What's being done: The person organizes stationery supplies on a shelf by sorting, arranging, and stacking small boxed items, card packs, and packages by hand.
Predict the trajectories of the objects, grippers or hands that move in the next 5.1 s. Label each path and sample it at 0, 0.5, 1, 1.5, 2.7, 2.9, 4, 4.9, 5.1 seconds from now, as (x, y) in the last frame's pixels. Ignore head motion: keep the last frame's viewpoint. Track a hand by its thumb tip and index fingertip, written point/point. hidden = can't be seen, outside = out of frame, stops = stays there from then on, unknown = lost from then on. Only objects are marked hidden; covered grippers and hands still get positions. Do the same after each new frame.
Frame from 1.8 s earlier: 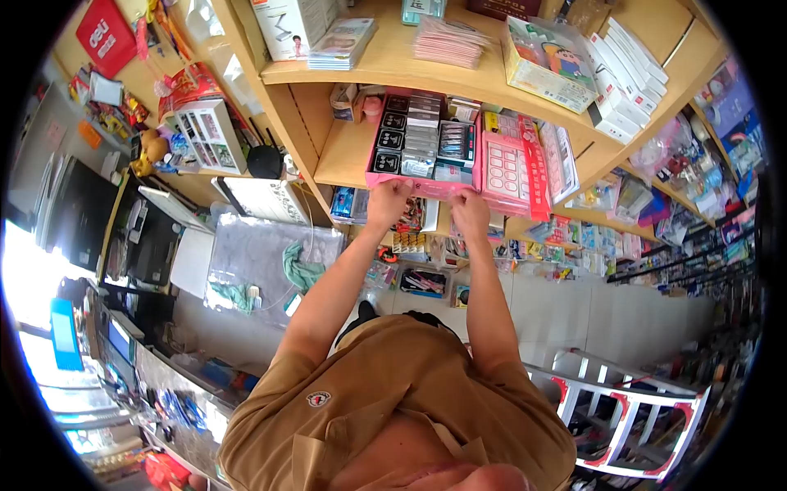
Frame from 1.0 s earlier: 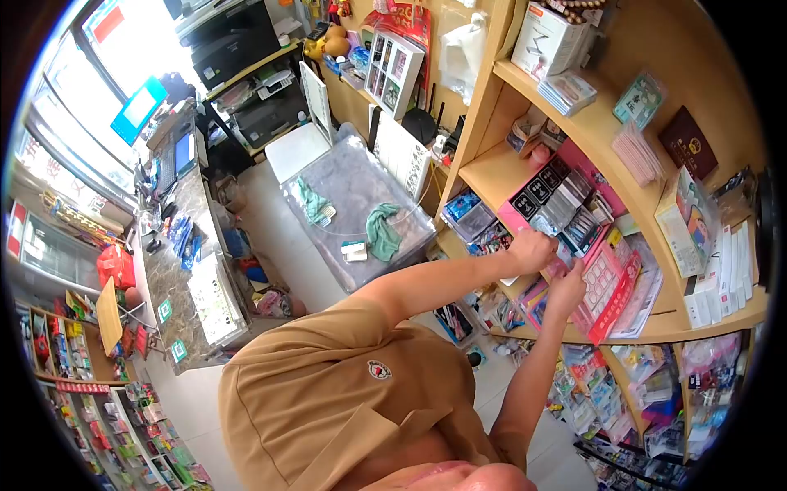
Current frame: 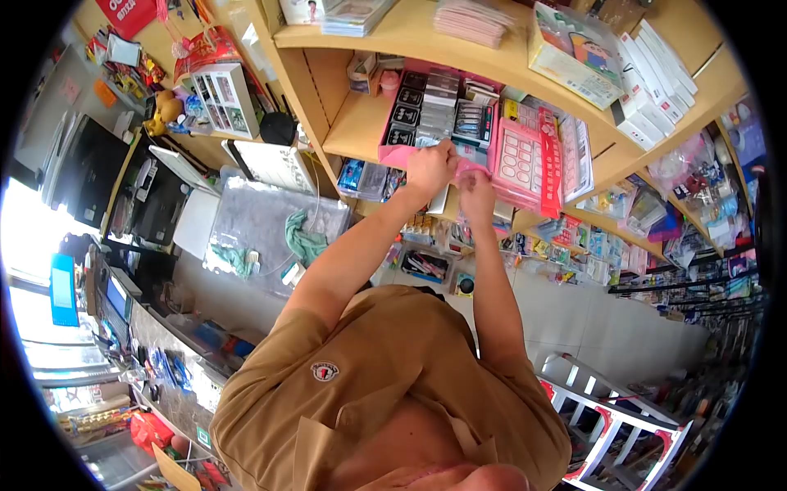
left hand: (457, 160)/(451, 158) (458, 193)/(455, 185) (414, 223)/(412, 219) (342, 350)/(334, 355) (357, 367)/(356, 362) (356, 378)/(354, 376) (332, 362)/(332, 365) (328, 371)/(329, 374) (332, 368)/(330, 371)
right hand: (465, 177)/(465, 176) (455, 197)/(457, 193) (452, 213)/(452, 211) (434, 295)/(435, 295) (419, 355)/(428, 360) (405, 368)/(416, 370) (419, 329)/(423, 330) (406, 347)/(409, 348) (414, 355)/(416, 355)

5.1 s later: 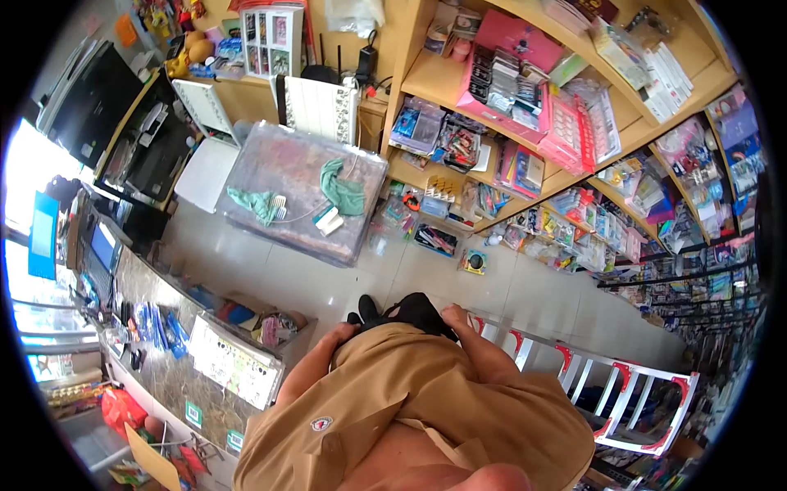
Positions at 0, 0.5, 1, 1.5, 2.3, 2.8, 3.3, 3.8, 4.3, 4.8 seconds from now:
small teal and white carton: (328, 220) (328, 220) (328, 220) (342, 231) (331, 285) (306, 322) (342, 291) (343, 279) (311, 301) (313, 284)
left hand: (361, 324)/(355, 330) (364, 325)/(357, 330) (354, 311)/(352, 312) (338, 244)/(329, 235) (294, 312)/(287, 316) (296, 328)/(306, 317) (330, 293)/(342, 286) (336, 279)/(339, 274) (298, 307)/(311, 296) (295, 291)/(315, 280)
right hand: (443, 314)/(443, 315) (448, 314)/(448, 314) (447, 310)/(449, 311) (448, 313)/(452, 314) (331, 293)/(326, 293) (311, 332)/(311, 329) (355, 274)/(358, 265) (361, 289)/(358, 278) (341, 299)/(333, 287) (351, 297)/(343, 284)

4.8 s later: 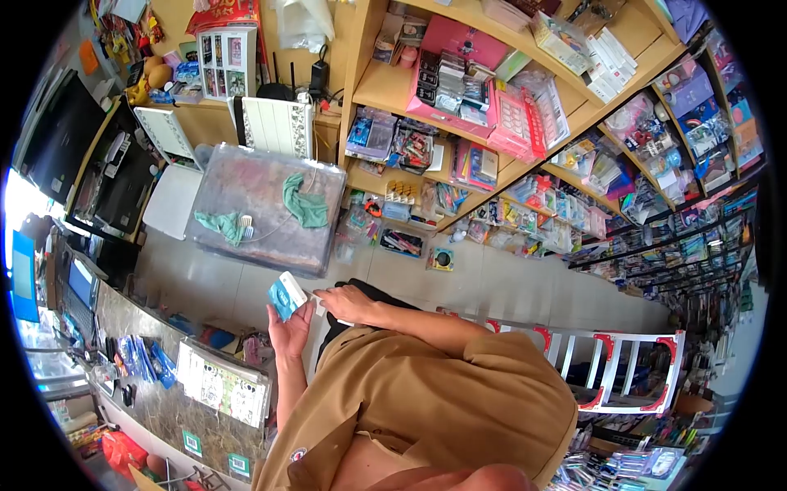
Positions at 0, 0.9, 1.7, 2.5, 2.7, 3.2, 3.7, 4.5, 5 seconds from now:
small teal and white carton: (288, 296) (294, 267) (308, 285) (293, 341) (288, 340) (300, 301) (272, 321) (261, 342) (261, 342)
left hand: (272, 304)/(289, 291) (297, 284)/(289, 277) (293, 289)/(290, 290) (277, 354)/(284, 342) (266, 353)/(272, 337) (244, 367)/(234, 366) (240, 372)/(230, 379) (239, 372)/(230, 379) (225, 373)/(229, 384)
right hand: (325, 303)/(316, 292) (305, 275)/(311, 274) (314, 287)/(321, 289) (289, 335)/(295, 340) (286, 333)/(293, 339) (302, 301)/(304, 296) (272, 323)/(274, 318) (324, 315)/(329, 314) (349, 304)/(354, 305)

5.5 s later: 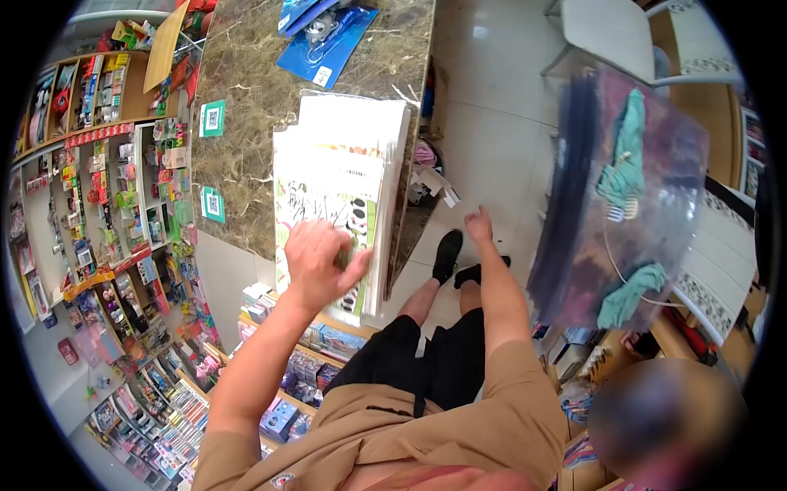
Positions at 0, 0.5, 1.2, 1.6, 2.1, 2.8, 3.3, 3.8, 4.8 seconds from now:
small teal and white carton: (432, 184) (428, 187) (667, 39) (662, 51) (662, 51) hidden hidden hidden hidden
left hand: (368, 250)/(344, 252) (367, 246)/(343, 250) (353, 253)/(337, 259) (347, 260)/(333, 266) (348, 271)/(338, 272) (535, 420)/(545, 418) unknown
right hand: (466, 219)/(470, 212) (448, 205)/(448, 201) (683, 46)/(682, 44) (510, 245)/(514, 236) (543, 377)/(538, 377) (504, 427)/(499, 426) outside unknown

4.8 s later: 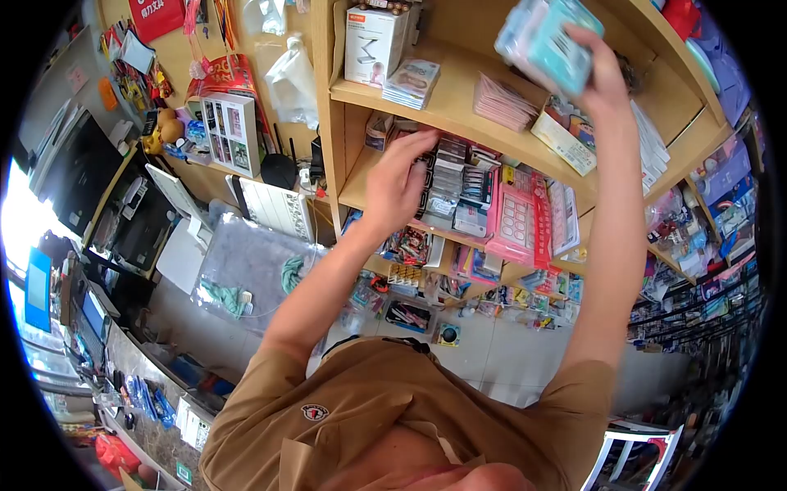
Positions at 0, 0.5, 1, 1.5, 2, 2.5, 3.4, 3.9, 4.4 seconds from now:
stack of teal card packs: (548, 41) (440, 322) (392, 335) (370, 232) (393, 168) (388, 168) (373, 155) (367, 155) (366, 151)
left hand: (437, 173)/(445, 143) (446, 317)/(430, 281) (393, 327)/(377, 312) (377, 231)/(368, 198) (402, 157)/(405, 164) (395, 157)/(398, 165) (391, 159)/(388, 130) (378, 182)/(388, 168) (375, 176)/(381, 168)
right hand: (570, 29)/(551, 23) (445, 326)/(439, 310) (402, 323)/(390, 321) (391, 259)/(404, 240) (436, 294)/(430, 291) (412, 296)/(414, 290) (393, 301)/(396, 289) (390, 301)/(394, 291) (409, 307)/(414, 297)

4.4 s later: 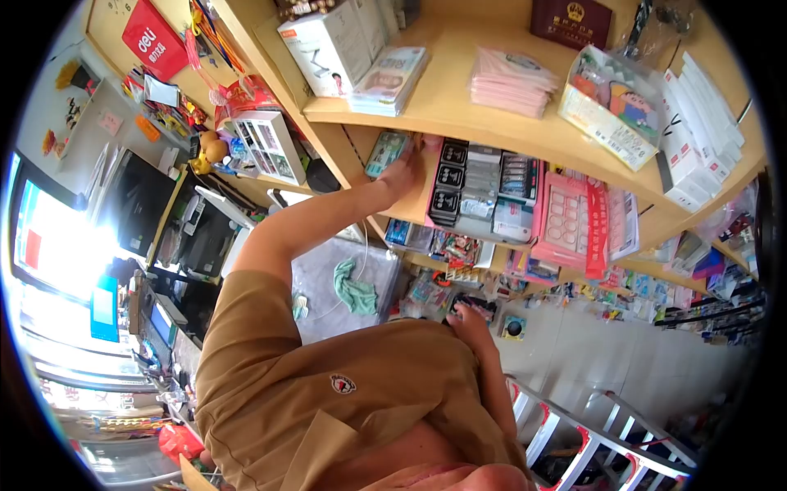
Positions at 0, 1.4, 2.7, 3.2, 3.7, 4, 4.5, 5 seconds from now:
stack of pink card packs: (512, 82) (512, 82) (447, 133) (457, 235) (436, 322) (431, 330) (439, 350) (397, 319)
open cartoon display box: (612, 107) (612, 107) (612, 107) (612, 107) (612, 107) (612, 107) (610, 119) (484, 204)
left hand: (403, 180)/(411, 168) (434, 131)/(459, 159) (429, 101)/(462, 104) (437, 256)/(452, 223) (434, 326)/(449, 312) (430, 328)/(441, 316) (433, 353)/(454, 343) (359, 273)/(395, 267)
right hand: (448, 317)/(456, 305) (453, 83)/(493, 41) (435, 196)/(464, 106) (501, 239)/(529, 194) (439, 325)/(456, 299) (551, 245)/(568, 223) (613, 177)/(630, 163) (500, 333)/(507, 328)

